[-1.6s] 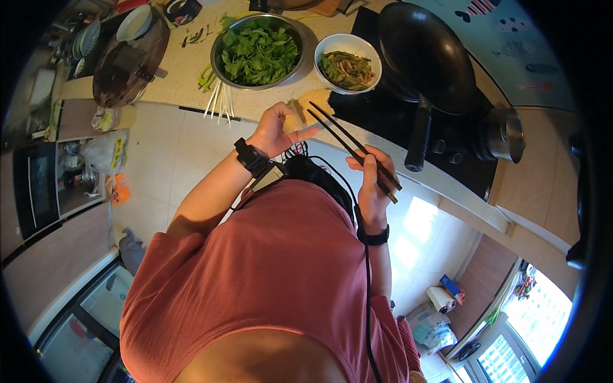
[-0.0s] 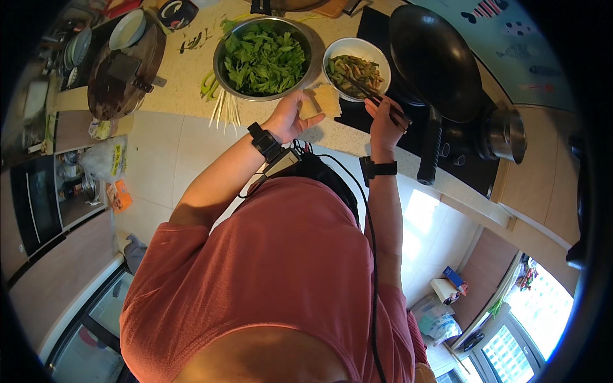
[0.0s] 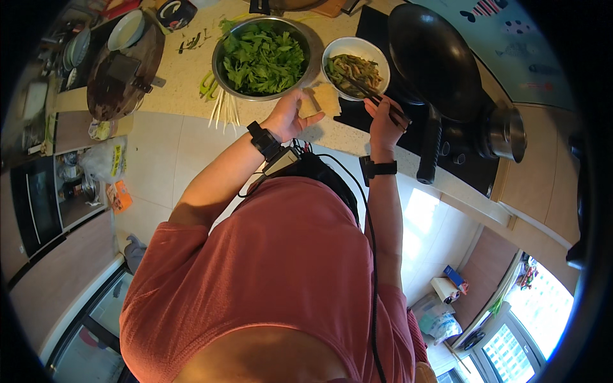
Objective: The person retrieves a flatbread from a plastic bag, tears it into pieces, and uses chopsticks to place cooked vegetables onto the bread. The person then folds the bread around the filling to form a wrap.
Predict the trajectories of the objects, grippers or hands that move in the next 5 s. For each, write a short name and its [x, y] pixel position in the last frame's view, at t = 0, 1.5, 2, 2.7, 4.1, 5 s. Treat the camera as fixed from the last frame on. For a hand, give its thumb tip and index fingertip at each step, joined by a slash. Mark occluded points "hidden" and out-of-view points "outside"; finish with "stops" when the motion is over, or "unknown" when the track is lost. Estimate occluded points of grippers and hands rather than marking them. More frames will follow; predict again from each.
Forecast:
piece of flatbread: [322, 101] [330, 88] [329, 87] [328, 88] [323, 96] [324, 99]
pair of dark chopsticks: [375, 99] [378, 126] [381, 127] [392, 131] [383, 101] [394, 107]
cooked green vegetable strip: hidden [329, 86] [328, 85] [324, 87] [320, 93] [319, 96]
left hand: [307, 95]/[315, 93] [315, 78]/[331, 80] [315, 79]/[330, 80] [313, 81]/[328, 80] [309, 87]/[325, 86] [309, 87]/[323, 84]
right hand: [383, 99]/[380, 94] [392, 128]/[388, 119] [393, 128]/[389, 119] [391, 122]/[390, 116] [393, 101]/[390, 96] [397, 105]/[397, 99]

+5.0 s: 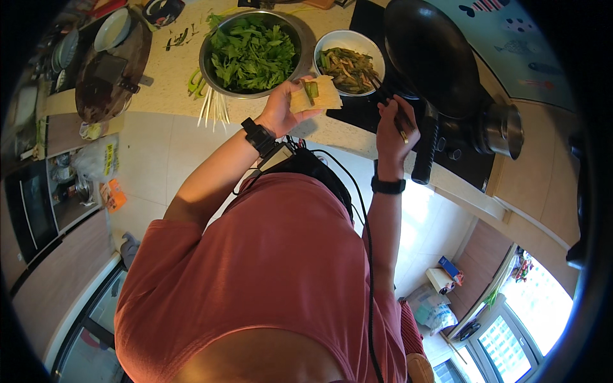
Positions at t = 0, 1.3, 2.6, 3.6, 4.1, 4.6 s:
piece of flatbread: [316, 95] [323, 88] [305, 101] [316, 90] [320, 87] [304, 95]
pair of dark chopsticks: [389, 104] [369, 123] [372, 96] [393, 114] [385, 133] [351, 65]
cooked green vegetable strip: [310, 92] [318, 87] [301, 98] [310, 90] [313, 86] [295, 94]
short cooked green vegetable piece: hidden [328, 82] [312, 96] [321, 86] [325, 82] [303, 91]
left hand: [300, 83]/[315, 79] [307, 79]/[323, 74] [280, 91]/[305, 86] [296, 81]/[316, 79] [301, 78]/[320, 75] [287, 96]/[301, 85]
right hand: [392, 102]/[392, 96] [383, 122]/[380, 113] [375, 95]/[375, 88] [410, 116]/[407, 107] [401, 130]/[399, 118] [349, 87]/[345, 64]

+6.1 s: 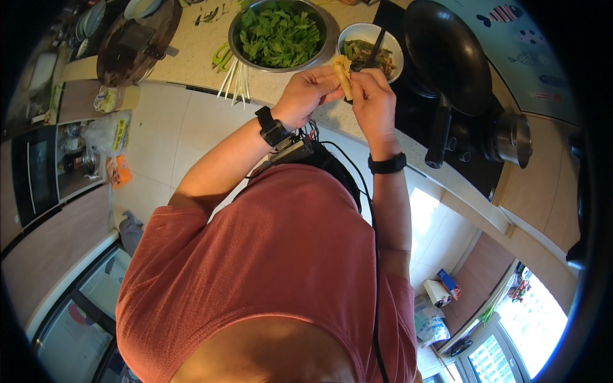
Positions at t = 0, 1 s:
piece of flatbread: [343, 77] [377, 77]
left hand: [336, 80]/[342, 70] [358, 84]/[365, 58]
right hand: [355, 83]/[353, 74] [401, 86]/[394, 68]

